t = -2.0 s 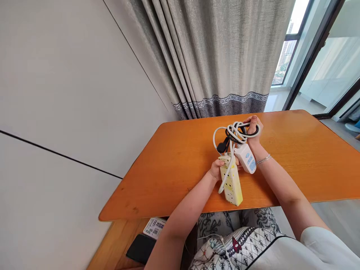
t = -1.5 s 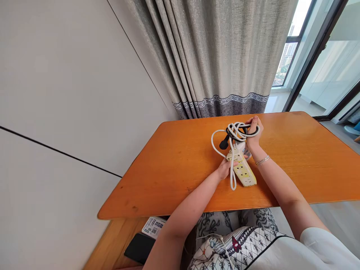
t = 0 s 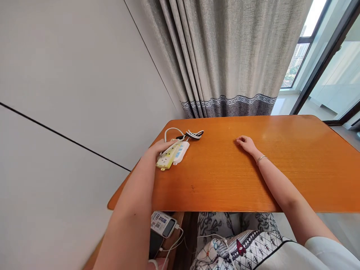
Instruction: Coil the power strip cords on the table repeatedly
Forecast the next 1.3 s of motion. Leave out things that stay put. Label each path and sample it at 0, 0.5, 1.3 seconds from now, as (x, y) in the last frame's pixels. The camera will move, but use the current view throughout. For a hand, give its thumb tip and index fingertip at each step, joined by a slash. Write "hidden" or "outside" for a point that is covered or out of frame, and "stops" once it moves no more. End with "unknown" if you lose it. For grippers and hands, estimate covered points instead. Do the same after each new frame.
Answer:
yellow power strip with black cord: (168, 155) (164, 156) (158, 158)

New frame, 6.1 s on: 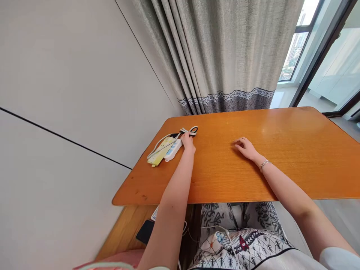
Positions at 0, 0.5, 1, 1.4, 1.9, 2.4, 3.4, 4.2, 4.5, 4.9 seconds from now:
yellow power strip with black cord: (160, 151) (208, 138) (205, 139) (206, 138) (209, 138) (208, 140) (212, 141) (214, 142) (208, 148) (203, 146)
white power strip with white cord: (173, 150) (211, 147) (208, 147) (207, 147) (208, 147) (211, 151) (211, 153) (234, 153) (233, 154) (220, 153)
left hand: (190, 129)/(188, 131) (237, 139)/(236, 138) (232, 141)/(232, 140) (232, 141)/(230, 142) (227, 140)/(230, 143) (237, 147)/(236, 141) (229, 147)/(233, 148) (224, 149)/(220, 137) (221, 144)/(214, 138) (205, 131)/(200, 131)
right hand: (236, 146)/(234, 144) (238, 137)/(233, 144) (236, 141)/(231, 145) (232, 145)/(231, 144) (232, 146)/(235, 141) (241, 138)/(240, 137) (252, 136)/(252, 137) (281, 125)/(276, 118) (268, 135)/(270, 127) (263, 139)/(263, 132)

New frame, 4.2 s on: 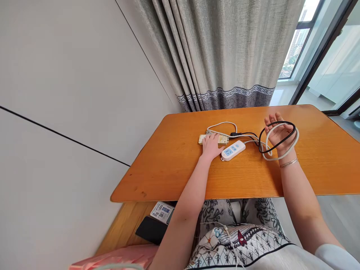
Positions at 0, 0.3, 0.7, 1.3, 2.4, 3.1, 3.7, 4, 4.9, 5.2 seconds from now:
yellow power strip with black cord: (214, 139) (207, 146) (202, 143) (195, 138) (187, 137) (186, 138) (182, 139) (180, 140) (185, 138) (186, 139)
white power strip with white cord: (233, 151) (233, 151) (219, 150) (215, 152) (211, 158) (209, 155) (204, 152) (209, 150) (206, 153) (205, 154)
left hand: (224, 146)/(219, 135) (220, 142)/(214, 135) (205, 128)/(199, 128) (185, 125)/(185, 126) (167, 131)/(174, 126) (165, 133)/(172, 127) (158, 137)/(167, 129) (155, 138)/(166, 132) (161, 136)/(172, 130) (164, 136)/(175, 130)
right hand: (281, 122)/(277, 115) (269, 132)/(271, 124) (263, 137)/(263, 129) (242, 141)/(242, 140) (246, 172)/(241, 166) (255, 164)/(252, 159) (252, 139)/(252, 141) (263, 125)/(261, 127) (237, 149)/(241, 144) (239, 140)/(238, 139)

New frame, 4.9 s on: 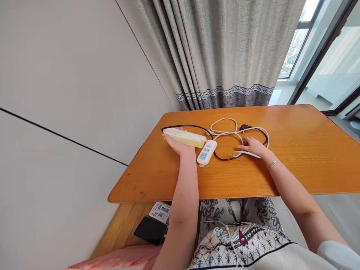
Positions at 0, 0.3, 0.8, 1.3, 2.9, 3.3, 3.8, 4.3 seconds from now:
yellow power strip with black cord: (185, 137) (186, 138) (187, 137) (187, 138) (203, 138) (206, 139) (217, 145) (224, 147)
right hand: (238, 148)/(242, 144) (240, 139)/(239, 138) (240, 159)/(236, 163) (239, 153)/(234, 153) outside (266, 115)/(263, 108) (239, 126)/(236, 126) (242, 108)/(236, 108)

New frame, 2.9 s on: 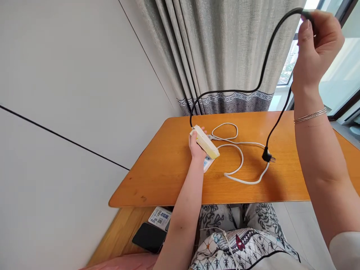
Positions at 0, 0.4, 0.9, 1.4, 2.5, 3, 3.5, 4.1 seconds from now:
yellow power strip with black cord: (205, 143) (207, 143) (218, 149) (225, 152) (234, 149) (237, 157) (235, 157) (238, 156)
right hand: (303, 20)/(298, 19) (265, 120)/(263, 114) (239, 131)/(237, 131) (243, 114)/(237, 114) (235, 131)/(232, 127) (249, 120)/(243, 112) (249, 117)/(243, 117) (252, 113)/(241, 121)

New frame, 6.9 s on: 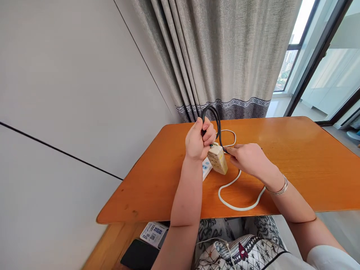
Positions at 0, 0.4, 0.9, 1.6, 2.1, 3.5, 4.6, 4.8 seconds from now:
yellow power strip with black cord: (218, 159) (220, 163) (219, 164) (231, 179) (227, 173) (219, 158) (234, 169) (237, 178)
left hand: (201, 110)/(202, 130) (217, 116)/(215, 134) (231, 127)/(225, 141) (228, 125)/(225, 141) (234, 126)/(229, 144) (211, 115)/(213, 134) (233, 123)/(234, 138) (226, 127)/(228, 137)
right hand: (230, 155)/(227, 152) (229, 164)/(231, 163) (231, 153)/(236, 145) (243, 131)/(234, 118) (247, 131)/(241, 135) (232, 158)/(230, 141) (232, 144)/(240, 116) (240, 127)/(235, 120)

